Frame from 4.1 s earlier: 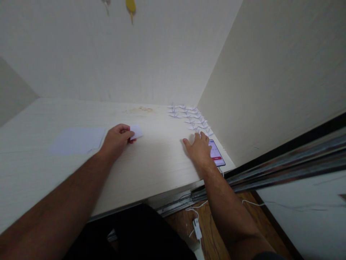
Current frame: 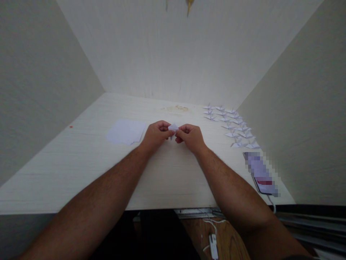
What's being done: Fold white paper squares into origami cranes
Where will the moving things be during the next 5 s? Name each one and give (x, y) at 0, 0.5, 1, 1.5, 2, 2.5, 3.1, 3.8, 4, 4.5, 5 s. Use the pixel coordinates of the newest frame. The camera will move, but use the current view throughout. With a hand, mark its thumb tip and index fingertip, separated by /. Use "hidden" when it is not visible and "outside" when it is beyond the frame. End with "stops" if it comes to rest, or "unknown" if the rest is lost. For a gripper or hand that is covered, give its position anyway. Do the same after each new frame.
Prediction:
right hand: (175, 131)/(177, 133) (175, 132)/(178, 134) (174, 134)/(177, 137) (174, 135)/(177, 139) (173, 134)/(176, 139) (174, 135)/(176, 138) (174, 135)/(176, 139) (171, 136)/(173, 144) (172, 134)/(173, 143) (175, 131)/(178, 133) (177, 131)/(179, 132)

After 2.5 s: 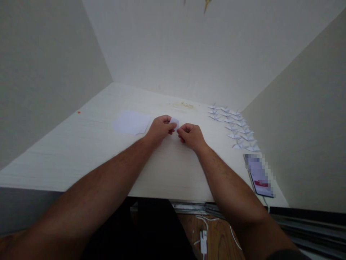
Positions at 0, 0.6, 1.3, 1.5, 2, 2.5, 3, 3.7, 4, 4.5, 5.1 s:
partly folded white origami paper: (175, 124) (174, 124) (178, 125) (179, 125) (179, 127) (179, 128) (180, 129) (179, 130) (180, 130) (180, 127) (179, 125)
left hand: (178, 125)/(174, 125) (177, 124)/(174, 124) (181, 127)/(177, 126) (182, 124)/(176, 126) (182, 126)/(181, 126) (179, 127)/(179, 123) (179, 128)/(182, 124) (178, 127)/(178, 125) (178, 127)/(178, 125) (180, 124)/(176, 120) (180, 124)/(178, 123)
right hand: (178, 130)/(180, 134) (178, 130)/(180, 134) (176, 130)/(176, 138) (177, 129)/(177, 137) (180, 127)/(183, 128) (181, 127)/(183, 127) (182, 129)/(183, 125) (182, 127)/(183, 126) (183, 127)/(183, 126) (180, 128)/(182, 121) (180, 125)/(181, 125)

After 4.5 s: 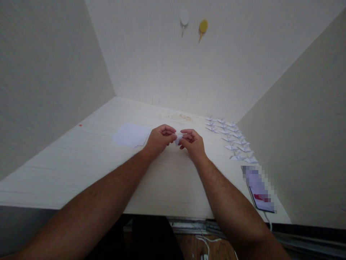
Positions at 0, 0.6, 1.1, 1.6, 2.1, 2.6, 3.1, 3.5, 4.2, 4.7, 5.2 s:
left hand: (178, 137)/(175, 133) (179, 136)/(177, 135) (178, 138)/(177, 138) (178, 138)/(177, 140) (178, 135)/(179, 135) stops
right hand: (179, 140)/(181, 133) (179, 138)/(179, 138) (178, 138)/(179, 140) (178, 139)/(179, 143) (180, 136)/(180, 139) (180, 137)/(180, 136) (183, 134)/(186, 136) (182, 138)/(181, 137) (181, 138)/(182, 138) (180, 140)/(179, 137) (177, 141)/(177, 138)

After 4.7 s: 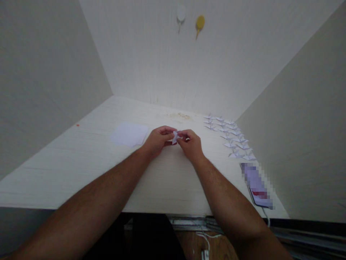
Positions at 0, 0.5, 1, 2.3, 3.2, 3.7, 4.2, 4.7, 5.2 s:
left hand: (177, 135)/(175, 132) (178, 134)/(177, 132) (178, 135)/(177, 133) (180, 140)/(178, 132) (179, 142)/(179, 132) (178, 139)/(175, 130) (177, 137)/(174, 129) (179, 139)/(177, 131) (178, 140)/(177, 131)

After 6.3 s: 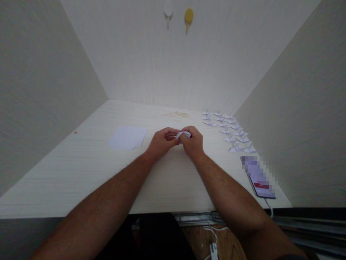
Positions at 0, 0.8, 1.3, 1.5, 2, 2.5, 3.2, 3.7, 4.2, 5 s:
left hand: (182, 142)/(181, 133) (179, 141)/(177, 132) (176, 140)/(176, 131) (175, 139)/(176, 130) (177, 138)/(176, 130) (176, 135)/(174, 132) stops

